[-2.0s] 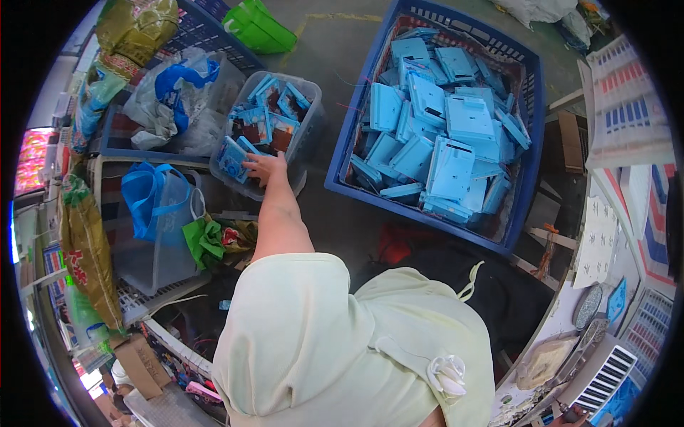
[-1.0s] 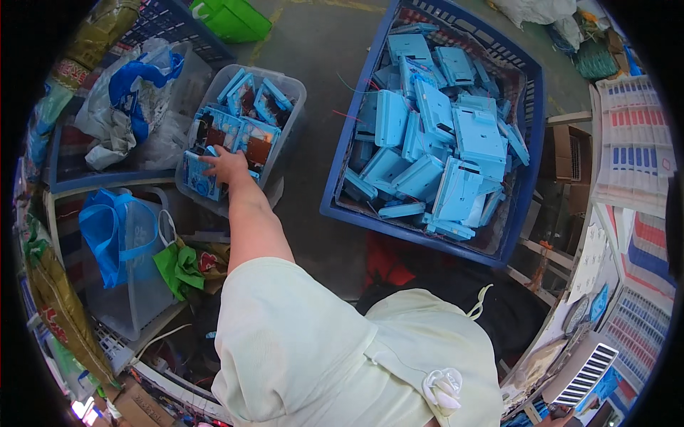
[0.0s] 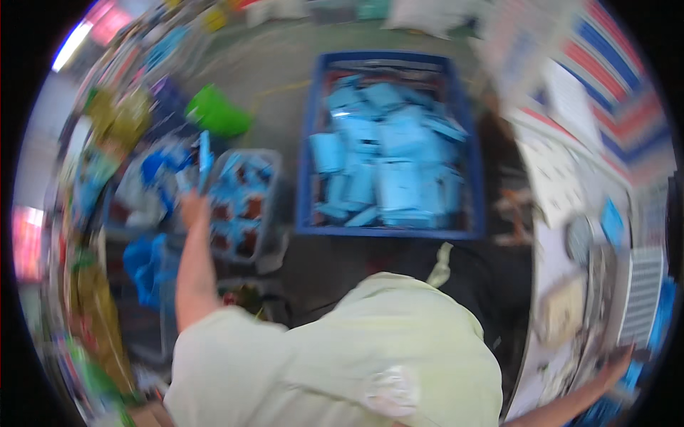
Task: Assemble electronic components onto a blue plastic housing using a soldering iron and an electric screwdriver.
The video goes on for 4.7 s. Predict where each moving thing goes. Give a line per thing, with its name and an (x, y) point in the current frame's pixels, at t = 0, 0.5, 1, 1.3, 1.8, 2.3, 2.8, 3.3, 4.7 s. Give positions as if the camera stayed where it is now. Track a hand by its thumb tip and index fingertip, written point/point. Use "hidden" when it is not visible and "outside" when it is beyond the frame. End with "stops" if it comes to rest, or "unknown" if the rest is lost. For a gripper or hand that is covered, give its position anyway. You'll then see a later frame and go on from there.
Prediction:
blue housing with brown circuit board: (201, 165) (581, 219) (604, 225) (625, 264) (571, 309) (569, 306) (568, 307) (575, 306) (568, 307)
pair of blue toy housings: (184, 184) (580, 142) (598, 173) (592, 186) stops
gray electric screwdriver: hidden (625, 361) (611, 391) stops
left hand: (203, 198)/(195, 192) (529, 174)/(565, 167) (585, 191)/(596, 195) (599, 227)/(617, 232) (540, 299)/(557, 302) (538, 304)/(553, 308) (539, 329)/(550, 333) (533, 291)/(539, 288) (539, 293)/(546, 293)
right hand: (633, 346)/(630, 337) (626, 350)/(628, 345) (615, 375)/(618, 372) (601, 326)/(595, 302) (570, 329)/(564, 329) (569, 324)/(568, 332) (570, 325)/(567, 331) (547, 313)/(558, 306) (622, 336)/(625, 337)

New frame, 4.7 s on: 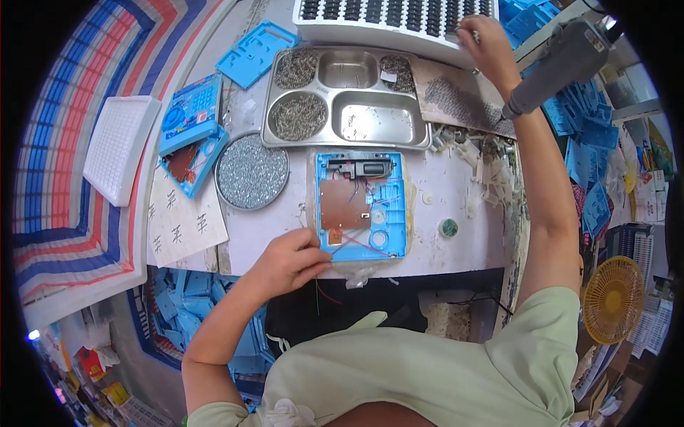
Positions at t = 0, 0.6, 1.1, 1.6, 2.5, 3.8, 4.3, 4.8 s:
white plastic latch piece: hidden hidden hidden (487, 194) (403, 258) (394, 221) (389, 223) (388, 222)
left hand: (325, 268)/(326, 259) (330, 277)/(334, 268) (323, 279)/(327, 268) (356, 119)/(356, 115) (357, 243)/(360, 241) (362, 219)/(360, 212) (365, 220)/(364, 212) (340, 231)/(344, 218)
right hand: (462, 32)/(465, 26) (394, 240)/(390, 235) (404, 245)/(408, 230) (485, 201)/(490, 193) (412, 268)/(413, 248) (413, 227)/(405, 212) (405, 229)/(398, 215) (490, 199)/(491, 192)

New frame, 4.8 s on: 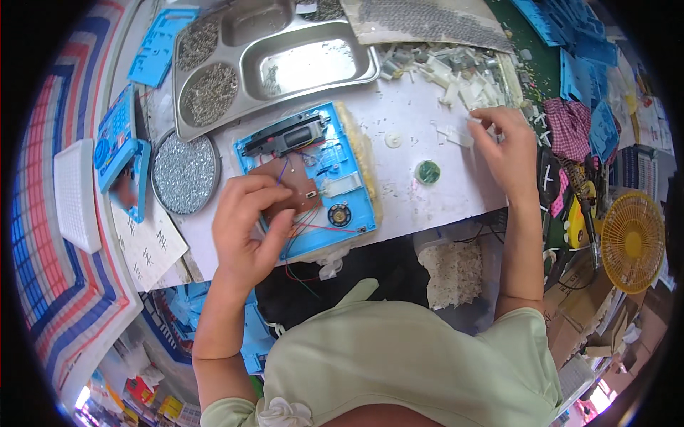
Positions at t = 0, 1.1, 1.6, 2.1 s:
small metal motor: hidden (429, 193) (469, 178) (442, 167)
left hand: (285, 211)/(284, 195) (422, 213)/(423, 186) (382, 26)/(373, 22) (395, 76)/(399, 68)
right hand: (477, 127)/(476, 117) (443, 195)/(440, 186) (475, 197)/(470, 155) (450, 183)/(440, 155)

